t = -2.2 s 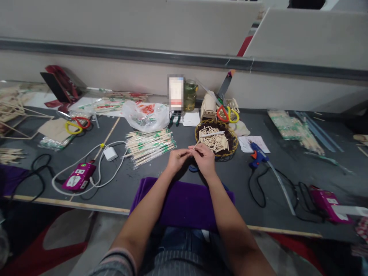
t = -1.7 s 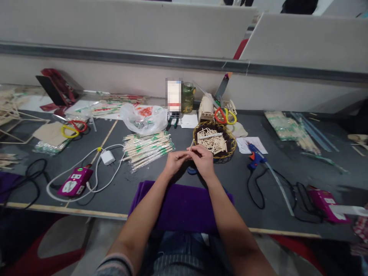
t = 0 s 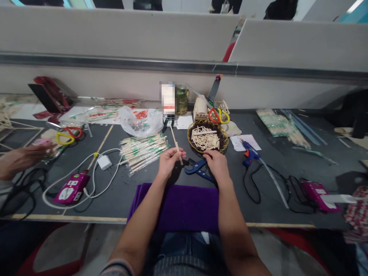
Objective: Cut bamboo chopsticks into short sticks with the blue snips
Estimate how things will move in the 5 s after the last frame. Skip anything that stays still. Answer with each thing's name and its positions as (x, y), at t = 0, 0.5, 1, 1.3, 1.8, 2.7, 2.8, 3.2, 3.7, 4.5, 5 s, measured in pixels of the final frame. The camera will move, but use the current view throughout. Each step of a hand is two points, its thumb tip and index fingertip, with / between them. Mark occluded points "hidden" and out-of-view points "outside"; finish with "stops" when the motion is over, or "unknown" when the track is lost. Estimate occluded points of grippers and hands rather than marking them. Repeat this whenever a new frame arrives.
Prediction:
white pen: (204, 133) (204, 133) (204, 133) (207, 133) (211, 133) (225, 109) (226, 107) (231, 98) (224, 95) hidden hidden
right hand: (205, 154)/(202, 153) (205, 150)/(201, 149) (206, 133)/(202, 131) (212, 133)/(210, 132) (209, 133)/(211, 135) unknown

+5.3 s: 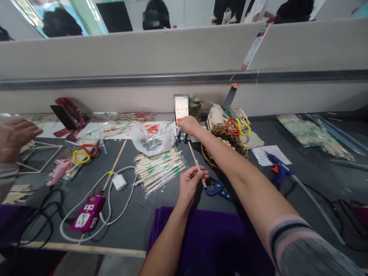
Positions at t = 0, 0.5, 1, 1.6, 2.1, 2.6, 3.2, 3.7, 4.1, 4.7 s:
bare bamboo chopstick: (197, 164) (197, 165) (198, 165) (190, 162) (185, 163) (183, 162) (181, 162) (142, 156) stops
white plastic bag: (154, 139) (154, 139) (154, 139) (148, 137) (152, 136) (153, 139) (155, 143) (162, 144) (166, 144) (170, 139)
left hand: (205, 170)/(204, 169) (206, 170)/(205, 169) (207, 171)/(205, 169) (199, 168)/(198, 165) (192, 166)/(191, 163) (191, 166)/(191, 163) (188, 164)/(188, 162) (152, 159)/(151, 157) (157, 160)/(156, 159) (156, 157)/(155, 157)
right hand: (181, 127)/(180, 127) (184, 125)/(182, 125) (191, 126)/(189, 126) (175, 143)/(166, 134) (168, 142)/(159, 130) (173, 143)/(172, 146) (180, 146)/(175, 144) (191, 153)/(188, 153) (176, 161)/(168, 157) (167, 151)/(164, 153)

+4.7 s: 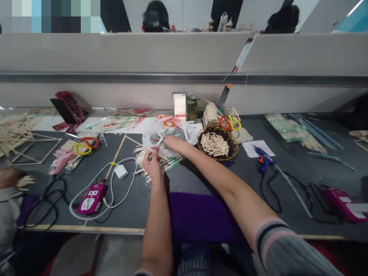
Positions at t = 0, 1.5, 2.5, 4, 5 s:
bare bamboo chopstick: (145, 147) (144, 148) (144, 148) (138, 152) (139, 151)
left hand: (156, 148)/(155, 148) (153, 149)/(152, 149) (154, 148)/(153, 148) (147, 151)/(147, 151) (149, 151)/(148, 151)
right hand: (166, 144)/(163, 146) (233, 118)/(231, 119) (260, 133)/(258, 136) (231, 134)/(227, 136) (225, 114)/(227, 111)

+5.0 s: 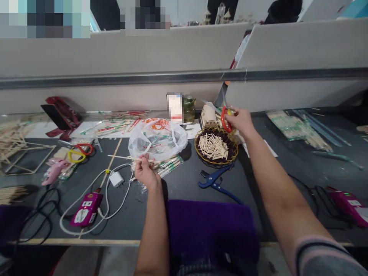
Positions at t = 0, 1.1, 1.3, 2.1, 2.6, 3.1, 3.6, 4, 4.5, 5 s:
bare bamboo chopstick: (133, 159) (136, 156) (137, 155) (143, 154) (144, 153) (146, 151) (143, 154) (131, 161) (140, 156) (172, 158)
white plastic bag: (158, 140) (158, 140) (159, 137) (158, 130) (159, 128) (160, 136) (162, 141) (158, 139) (163, 139) (163, 139)
red and yellow scissors: (227, 117) (154, 120) (156, 118) (156, 113) (156, 112) (147, 124) (151, 133) (157, 135) stops
left hand: (144, 157)/(143, 157) (147, 155)/(147, 155) (148, 154)/(148, 154) (152, 153)/(152, 154) (153, 153)/(154, 154) (156, 152)/(156, 153) (153, 154)/(153, 156) (144, 157)/(145, 158) (148, 156)/(150, 157) (178, 158)/(179, 156)
right hand: (223, 115)/(225, 112) (151, 125)/(154, 118) (153, 122)/(156, 116) (156, 116)/(156, 111) (157, 113)/(156, 110) (149, 124)/(149, 123) (155, 129)/(151, 130) (148, 149)/(140, 148) (165, 154)/(169, 150) (177, 158)/(173, 153)

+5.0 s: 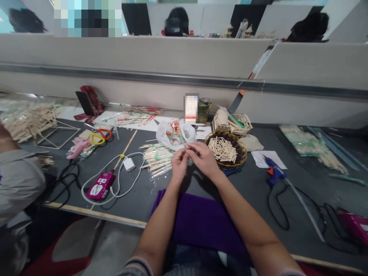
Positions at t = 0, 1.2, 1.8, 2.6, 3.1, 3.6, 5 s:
bare bamboo chopstick: (184, 150) (230, 142) stops
red and yellow scissors: (173, 130) (173, 130) (173, 130) (166, 125) (166, 121) (200, 102) (256, 139)
left hand: (190, 151)/(190, 150) (190, 148)/(189, 145) (166, 129)/(165, 130) (159, 129)/(159, 130) (159, 128)/(159, 127) (163, 132)/(160, 122) (161, 135)/(161, 132)
right hand: (189, 150)/(185, 146) (224, 150)/(225, 146) (179, 133)/(173, 132) (175, 139)/(173, 140) (168, 127)/(167, 120) (200, 105)/(198, 112) (265, 123)/(265, 125)

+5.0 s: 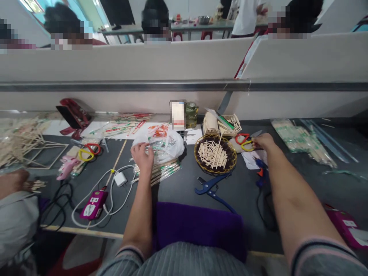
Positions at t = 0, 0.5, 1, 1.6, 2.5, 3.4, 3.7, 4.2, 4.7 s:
pile of wrapped chopsticks: (162, 171) (155, 175) (157, 173) (158, 173) (163, 173) (163, 174) (164, 179) stops
left hand: (150, 148)/(149, 144) (144, 146)/(140, 142) (140, 148)/(139, 142) (151, 149)/(148, 143) (166, 172)/(167, 169) (163, 169)/(165, 170) (171, 170)/(174, 165) (168, 172)/(172, 167) (160, 172)/(163, 167)
right hand: (255, 124)/(255, 126) (167, 173)/(163, 171) (167, 179)/(165, 172) (169, 173)/(168, 170) (180, 170)/(174, 167) (177, 166)/(178, 153) (170, 167)/(167, 158) (182, 154)/(181, 154) (178, 162)/(178, 161)

